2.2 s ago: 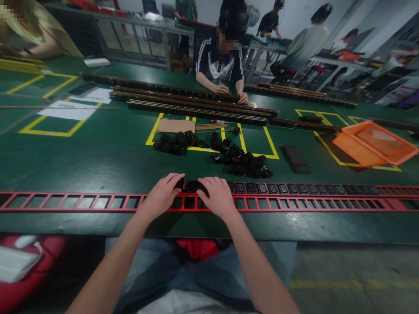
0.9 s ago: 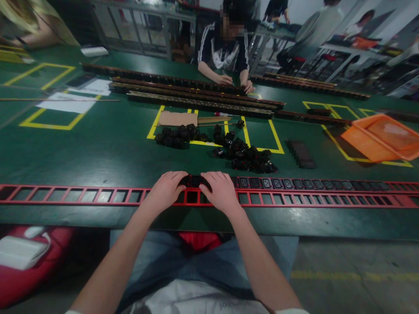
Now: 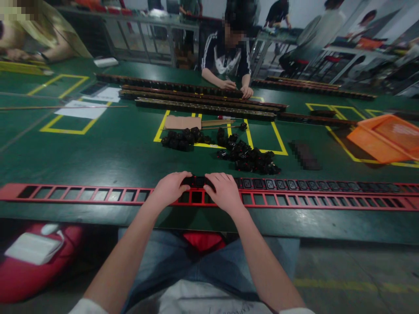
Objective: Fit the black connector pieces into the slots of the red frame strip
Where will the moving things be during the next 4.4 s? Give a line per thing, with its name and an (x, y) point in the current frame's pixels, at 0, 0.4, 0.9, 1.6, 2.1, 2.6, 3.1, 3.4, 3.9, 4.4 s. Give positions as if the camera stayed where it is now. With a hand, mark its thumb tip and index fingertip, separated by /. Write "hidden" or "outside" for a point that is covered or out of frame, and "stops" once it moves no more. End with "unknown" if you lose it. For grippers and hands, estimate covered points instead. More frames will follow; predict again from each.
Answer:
red frame strip with black connectors: (340, 187) (340, 187) (340, 187) (327, 165) (330, 156) (341, 163) (352, 171) (348, 170) (345, 167) (335, 170)
left hand: (187, 186)/(192, 176) (190, 186)/(192, 178) (191, 185)/(193, 180) (202, 179)/(198, 179) (210, 167)/(207, 175) (211, 169)/(208, 176) (225, 173)/(220, 178) (227, 174)/(223, 179) (207, 173)/(205, 178) (204, 171)/(202, 177)
right hand: (205, 185)/(205, 176) (206, 186)/(205, 176) (206, 186)/(204, 177) (207, 189)/(205, 178) (209, 190)/(208, 179) (218, 185)/(215, 174) (233, 172)/(234, 178) (231, 173)/(232, 179) (212, 171)/(212, 176) (222, 173)/(223, 179)

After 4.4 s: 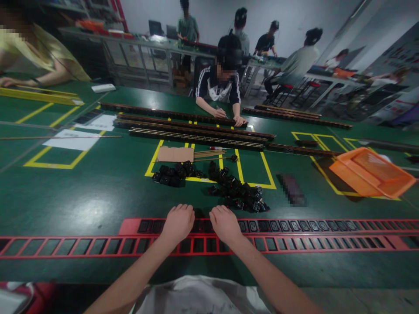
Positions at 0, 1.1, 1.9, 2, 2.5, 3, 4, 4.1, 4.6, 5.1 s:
red frame strip with black connectors: (314, 226) (301, 226) (274, 226) (272, 226) (264, 225) (262, 225) (225, 225) (226, 226) (215, 225) (211, 224)
left hand: (193, 211)/(192, 215) (196, 214)/(196, 216) (193, 212)/(192, 215) (192, 211)/(192, 214) (188, 213)/(190, 214) (190, 210)/(192, 212) (176, 211)/(180, 214) (178, 210)/(180, 215) (185, 210)/(186, 215) (192, 209)/(193, 214)
right hand: (212, 211)/(213, 217) (210, 209)/(211, 214) (208, 209)/(209, 214) (207, 209)/(207, 214) (202, 208)/(202, 213) (200, 211)/(197, 213) (210, 208)/(208, 212) stops

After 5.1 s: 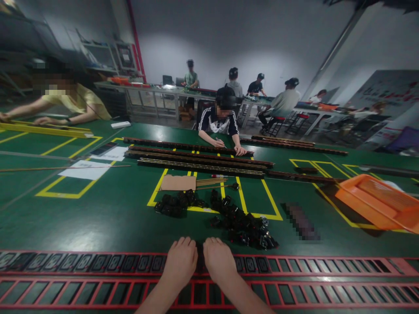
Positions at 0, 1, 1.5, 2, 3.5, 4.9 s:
red frame strip with black connectors: (213, 263) (201, 243) (211, 232) (210, 232) (192, 235) (175, 233)
empty red frame strip: (223, 294) (219, 268) (221, 253) (225, 253) (213, 257) (213, 257)
left hand: (192, 245)/(193, 251) (183, 258)/(187, 236) (190, 241)/(191, 225) (201, 236)/(199, 226) (202, 240)/(202, 229) (152, 242)/(153, 225)
right hand: (208, 243)/(207, 248) (227, 274)/(228, 246) (228, 252)/(229, 228) (215, 232)/(211, 223) (211, 239)/(209, 230) (240, 231)/(244, 230)

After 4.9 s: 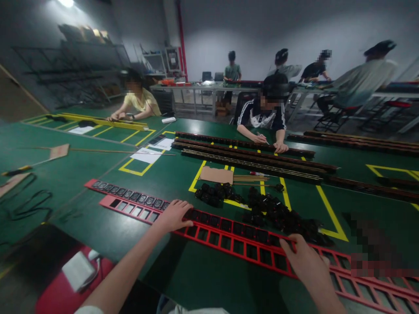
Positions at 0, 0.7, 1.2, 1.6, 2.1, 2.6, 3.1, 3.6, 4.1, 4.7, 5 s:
red frame strip with black connectors: (213, 222) (200, 216) (174, 209) (174, 207) (174, 213) stops
left hand: (193, 224)/(194, 210) (180, 218)/(179, 206) (163, 212)/(163, 202) (159, 207)/(160, 200) (155, 207)/(158, 203) (169, 215)/(174, 207) (226, 230)/(227, 224) (225, 225)/(224, 225) (225, 227)/(225, 226) (225, 226)/(226, 226) (225, 226)/(228, 223)
right hand: (284, 239)/(290, 241) (275, 243)/(279, 236) (245, 235)/(249, 228) (236, 235)/(241, 227) (233, 239)/(238, 233) (230, 239)/(236, 237) (235, 255)/(239, 243) (249, 234)/(248, 227) (251, 236)/(248, 229) (253, 235)/(250, 227) (260, 229)/(261, 215)

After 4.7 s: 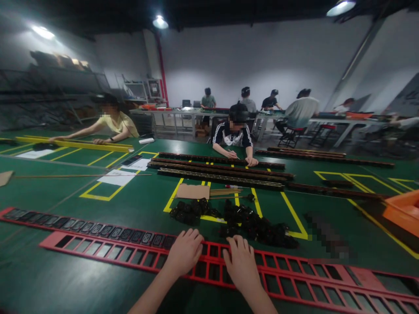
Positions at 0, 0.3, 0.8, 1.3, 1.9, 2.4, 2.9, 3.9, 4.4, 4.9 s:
black connector piece: (226, 233) (226, 233) (235, 234) (232, 226) (208, 233) (202, 244) stops
left hand: (201, 244)/(202, 245) (201, 244)/(204, 241) (198, 239)/(202, 241) (190, 242)/(203, 238) (191, 240)/(199, 241) (191, 241)/(198, 239) (192, 240)/(197, 240) (196, 238)/(199, 242) (196, 239)/(198, 242) (198, 234)/(200, 237)
right hand: (229, 250)/(227, 241) (235, 241)/(236, 226) (238, 234)/(234, 233) (235, 230)/(230, 225) (209, 237)/(207, 234) (203, 257)/(197, 240) (206, 258)/(199, 241) (204, 256)/(199, 243) stops

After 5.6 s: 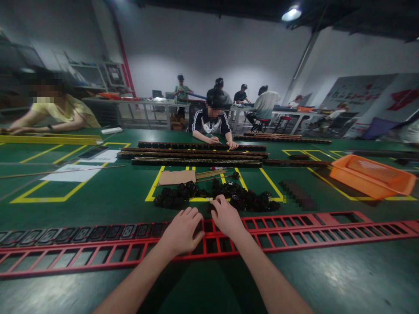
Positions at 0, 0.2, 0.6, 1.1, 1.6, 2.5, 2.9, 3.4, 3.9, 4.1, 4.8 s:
black connector piece: (212, 207) (214, 208) (218, 206) (215, 206) (204, 220) (208, 224) stops
right hand: (214, 210)/(211, 204) (212, 210)/(213, 204) (217, 209)/(214, 200) (214, 210)/(212, 202) (204, 222)/(202, 210) (211, 232)/(207, 223) (212, 232)/(208, 224) (210, 233)/(209, 226) stops

